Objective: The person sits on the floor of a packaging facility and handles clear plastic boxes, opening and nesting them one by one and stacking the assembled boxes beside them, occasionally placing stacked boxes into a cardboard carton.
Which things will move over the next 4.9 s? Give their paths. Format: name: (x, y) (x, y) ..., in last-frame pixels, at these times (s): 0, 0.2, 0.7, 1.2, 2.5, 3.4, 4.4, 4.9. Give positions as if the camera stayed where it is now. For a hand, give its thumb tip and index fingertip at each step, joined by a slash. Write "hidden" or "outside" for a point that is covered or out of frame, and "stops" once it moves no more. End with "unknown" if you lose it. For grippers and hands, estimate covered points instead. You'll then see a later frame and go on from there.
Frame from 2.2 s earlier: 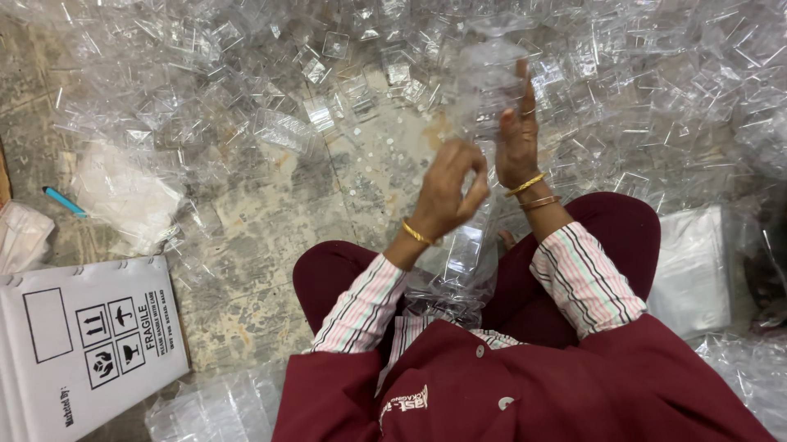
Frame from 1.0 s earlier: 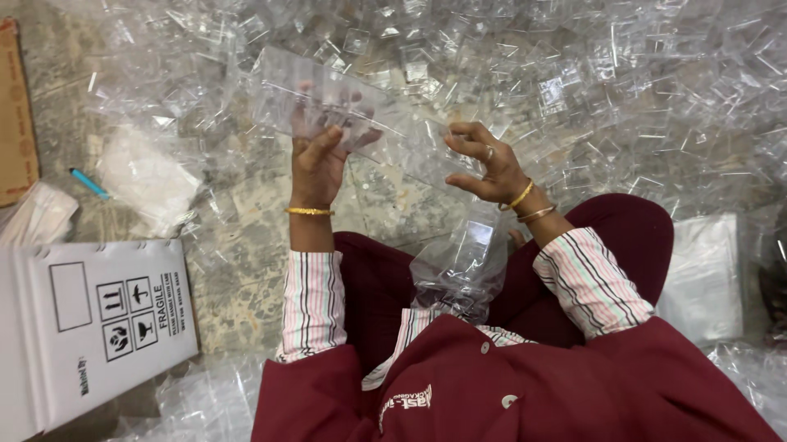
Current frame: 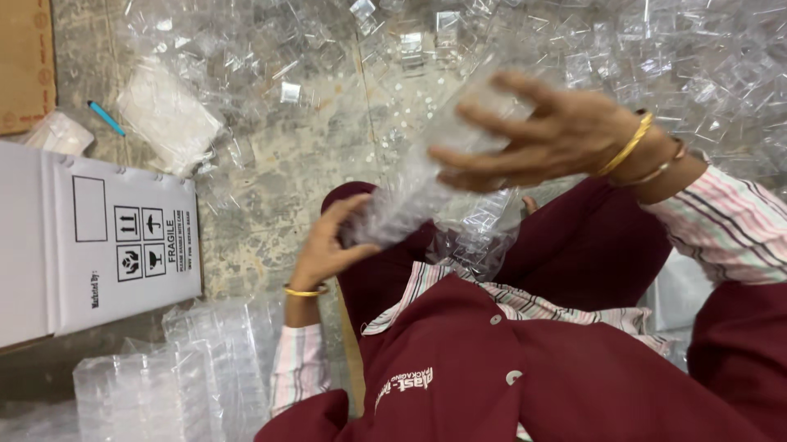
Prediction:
clear plastic bag of stacked boxes: (478, 230) (478, 230) (495, 191) (401, 227) (388, 211) (444, 197) (468, 180) (468, 180)
stack of clear plastic boxes: (424, 178) (410, 202) (333, 278) (380, 295) (371, 225) (439, 196) hidden hidden
left hand: (382, 246)/(368, 192) (407, 251)/(385, 204) (341, 271)/(335, 242) (350, 319)/(332, 277) (317, 328)/(295, 291) (387, 281)/(389, 261) (521, 96)/(550, 77) (421, 95)/(402, 56)
right hand: (470, 150)/(430, 170) (429, 216)/(398, 245) (458, 210)/(442, 204) (419, 190)/(432, 183) (304, 313)/(289, 302) (364, 275)/(358, 253) (548, 107)/(562, 52) (447, 134)/(449, 109)

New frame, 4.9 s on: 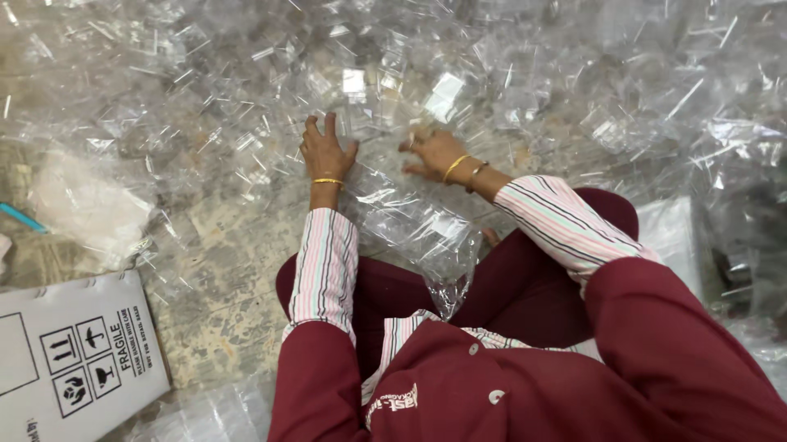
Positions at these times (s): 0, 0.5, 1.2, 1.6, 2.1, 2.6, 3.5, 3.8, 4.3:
stack of clear plastic boxes: hidden (485, 89) (405, 139) (401, 128) (404, 121) (406, 139) (401, 141) (413, 128) (412, 129)
left hand: (360, 136)/(331, 101) (336, 130)/(302, 97) (372, 140)/(360, 114) (376, 129)/(373, 118) (371, 126)/(370, 123) (383, 150)/(379, 132) (372, 144)/(373, 146) (387, 149)/(383, 148) (379, 141)/(383, 143)
right hand: (395, 172)/(391, 146) (463, 100)/(491, 37) (414, 176)/(403, 124) (408, 148)/(421, 99) (400, 147)/(431, 95) (421, 159)/(402, 123) (420, 154)/(395, 144) (425, 140)/(405, 133) (427, 138)/(405, 129)

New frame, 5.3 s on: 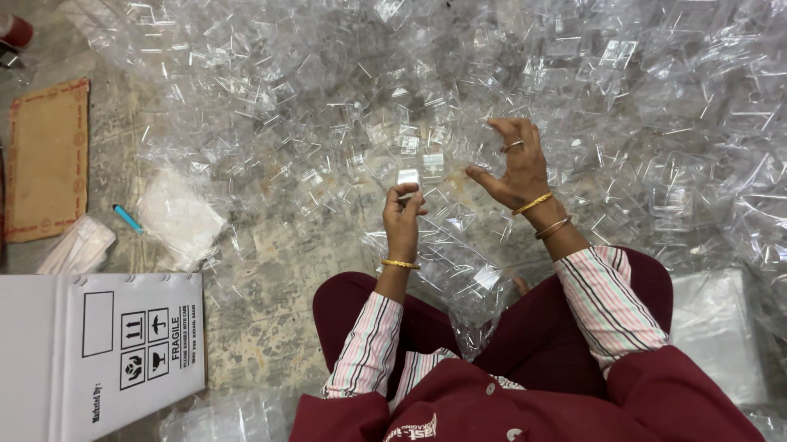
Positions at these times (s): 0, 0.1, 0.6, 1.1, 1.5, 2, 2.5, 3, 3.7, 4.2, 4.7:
stack of clear plastic boxes: (489, 147) (491, 147) (503, 127) (552, 102) (551, 95) (560, 111) (539, 115) (498, 199) (482, 188) (473, 144) (475, 156)
left hand: (418, 194)/(416, 187) (421, 196)/(419, 190) (425, 202)/(424, 195) (460, 198)/(454, 187) (511, 234)/(518, 199) (498, 230)/(516, 203) (426, 238)/(439, 192) (396, 223)/(421, 203) (402, 183)/(377, 153) (452, 182)/(437, 154) (405, 151)/(399, 123)
right hand: (469, 169)/(490, 122) (470, 167)/(494, 120) (486, 149)/(526, 109) (529, 123)/(582, 90) (526, 124)/(574, 89) (538, 122)/(587, 90) (522, 142)/(542, 100) (508, 230)/(476, 170) (469, 209)/(466, 163) (496, 153)/(478, 148) (475, 177)/(478, 132)

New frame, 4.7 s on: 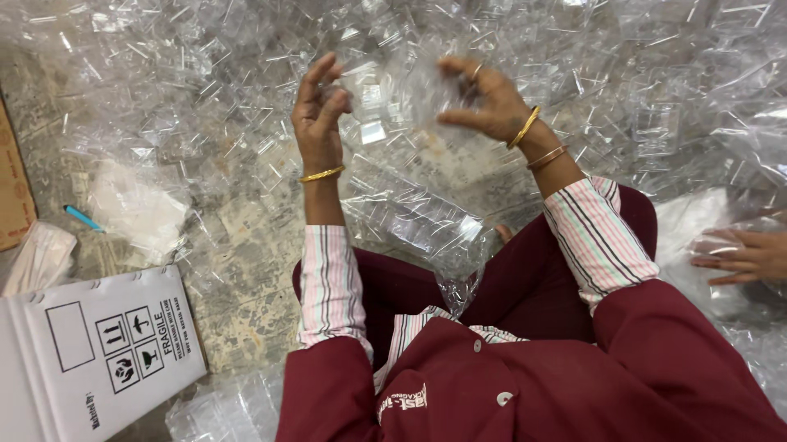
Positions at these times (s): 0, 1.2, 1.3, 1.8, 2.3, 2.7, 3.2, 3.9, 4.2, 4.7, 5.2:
stack of clear plastic boxes: (437, 96) (392, 126) (389, 130) (304, 171) (234, 288) stops
stack of clear plastic boxes: hidden hidden hidden hidden hidden hidden (449, 116) (488, 51) (449, 72) (406, 108) (463, 78)
left hand: (362, 100)/(349, 67) (396, 138)/(376, 104) (393, 142)/(384, 108) (335, 176)/(304, 150) (265, 256)/(215, 282) (274, 287)/(234, 310) (306, 195)/(282, 198) (419, 166)/(419, 138) (351, 134)/(328, 115) (406, 128)/(378, 95) (414, 130)/(410, 104)
right hand: (443, 120)/(440, 65) (417, 150)/(420, 84) (427, 141)/(437, 71) (436, 114)/(445, 68) (438, 142)/(422, 117) (448, 147)/(426, 114) (438, 149)/(444, 104) (472, 75)/(510, 32) (449, 105)/(467, 47) (423, 142)/(420, 81) (498, 52)/(454, 57)

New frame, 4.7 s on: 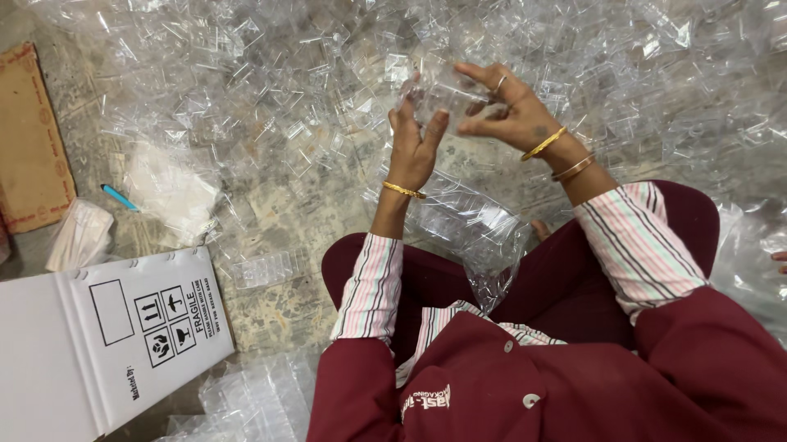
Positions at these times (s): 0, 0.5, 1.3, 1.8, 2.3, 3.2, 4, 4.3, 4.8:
stack of clear plastic boxes: (266, 269) (266, 269) (266, 269) (266, 269) (266, 269) (244, 263) (246, 259) (299, 252) (305, 321)
stack of clear plastic boxes: (445, 92) (509, 59) (441, 97) (457, 81) (434, 94) (452, 97) (415, 212) (394, 244) (421, 251)
left hand: (444, 113)/(415, 78) (449, 116)/(446, 87) (391, 77)/(403, 79) (408, 98)/(382, 78) (448, 109)/(405, 77) (270, 243)/(225, 261) (285, 248)/(237, 244) (362, 263)/(345, 236) (289, 352)/(238, 293)
right hand: (462, 129)/(462, 63) (553, 30)/(500, 36) (455, 122)/(455, 73) (463, 101)/(466, 67) (455, 118)/(447, 66) (466, 110)/(462, 59) (434, 237)/(422, 192) (426, 265)/(411, 234) (442, 247)/(430, 245)

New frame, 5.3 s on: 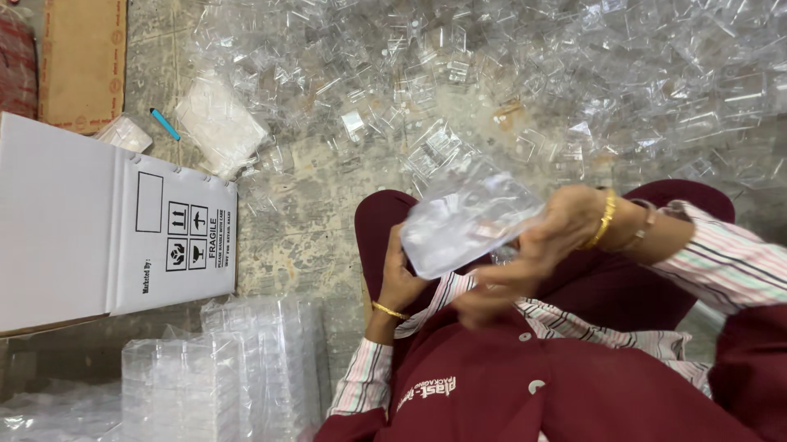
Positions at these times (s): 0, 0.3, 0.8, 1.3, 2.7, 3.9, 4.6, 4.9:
clear plastic bag of stacked boxes: (453, 166) (453, 166) (469, 187) (425, 273) (440, 225) (375, 245) outside (171, 436)
stack of clear plastic boxes: (449, 233) (328, 245) (314, 308) (375, 345) (353, 304) (381, 216) hidden hidden
left hand: (443, 263)/(416, 222) (391, 272)/(365, 239) (366, 297)/(347, 271) (351, 324)/(344, 297) (339, 353)/(329, 321) (398, 279)/(366, 252) outside outside
right hand: (475, 272)/(447, 283) (516, 240)/(466, 225) (496, 232)/(476, 226) (437, 197)/(428, 189) (372, 221)/(366, 212) (333, 287)/(332, 283) (354, 362)/(343, 361) (357, 357)/(346, 357)

